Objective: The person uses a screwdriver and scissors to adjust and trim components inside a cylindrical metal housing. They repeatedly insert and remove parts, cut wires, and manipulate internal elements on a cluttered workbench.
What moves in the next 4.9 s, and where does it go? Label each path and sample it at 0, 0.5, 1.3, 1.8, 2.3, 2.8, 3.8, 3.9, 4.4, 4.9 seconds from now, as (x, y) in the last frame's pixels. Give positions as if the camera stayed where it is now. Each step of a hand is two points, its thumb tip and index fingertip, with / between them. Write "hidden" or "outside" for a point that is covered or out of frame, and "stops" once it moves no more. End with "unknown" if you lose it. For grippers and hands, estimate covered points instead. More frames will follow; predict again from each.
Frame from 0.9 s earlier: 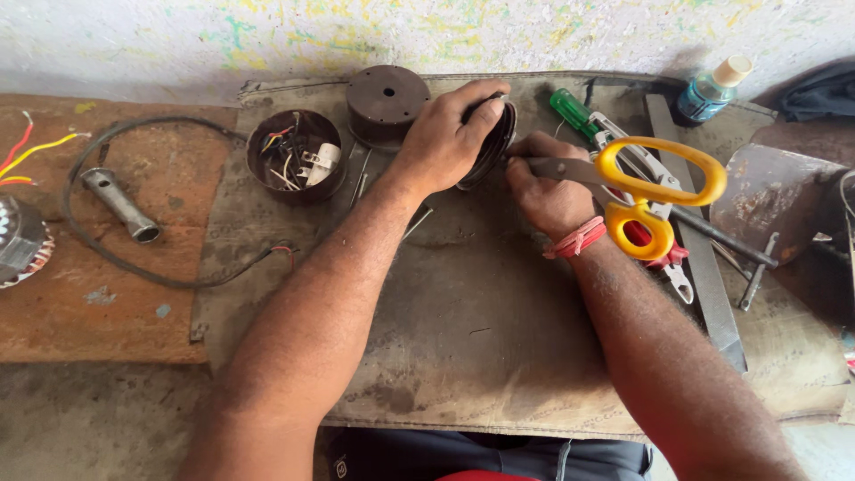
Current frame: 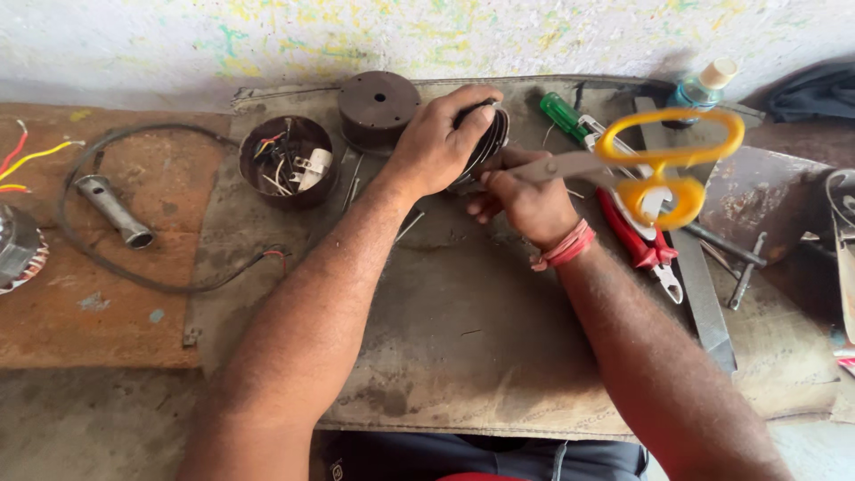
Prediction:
yellow-handled scissors: (612, 166) (611, 161) (575, 205) (622, 182) (609, 182) (587, 194) (602, 169) (585, 189) (568, 228) (556, 233)
left hand: (494, 111)/(499, 95) (492, 110)/(500, 94) (473, 138)/(486, 110) (488, 111)/(484, 105) (486, 111)/(488, 104) (485, 114)/(487, 105) (487, 117)/(493, 105) (486, 120)/(491, 108) (475, 140)/(505, 81) (500, 113)/(489, 107)
right hand: (489, 174)/(478, 175) (493, 167)/(483, 168) (498, 172)/(492, 162) (504, 166)/(493, 166) (501, 165)/(493, 169) (493, 179)/(488, 170) (475, 179)/(463, 173) (491, 173)/(483, 165) (518, 151)/(518, 142) (511, 158)/(513, 145)

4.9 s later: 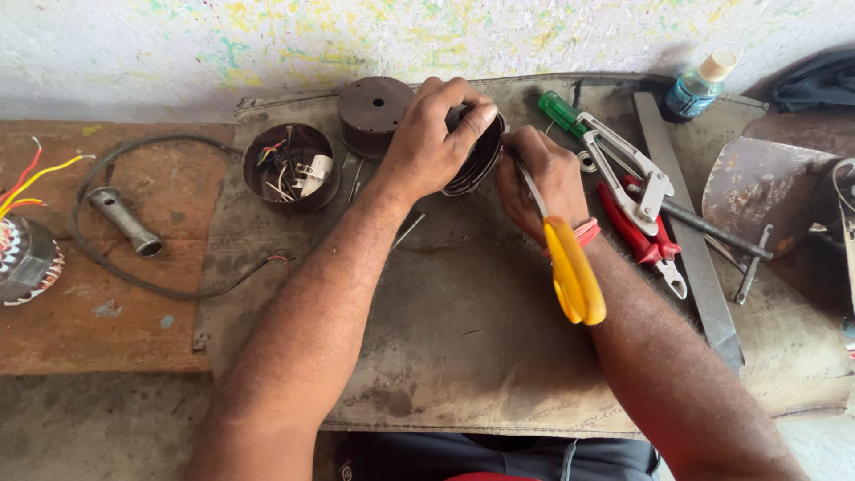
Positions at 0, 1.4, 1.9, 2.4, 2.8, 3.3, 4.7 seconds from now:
yellow-handled scissors: (553, 230) (605, 194) (589, 189) (580, 189) (577, 179) (653, 186) (662, 166)
round brown metal housing: (472, 150) (469, 146) (466, 146) (464, 147) (464, 148) (463, 130) (454, 171)
left hand: (492, 112)/(483, 106) (477, 122)/(475, 100) (480, 123)/(474, 105) (474, 122)/(467, 103) (476, 122)/(468, 103) (456, 94)/(450, 69) (454, 134)/(434, 116)
right hand: (506, 157)/(507, 143) (499, 161)/(495, 160) (495, 164)/(494, 160) (485, 166)/(480, 163) (480, 179)/(473, 174) (571, 113)/(551, 113) (564, 106)/(537, 120)

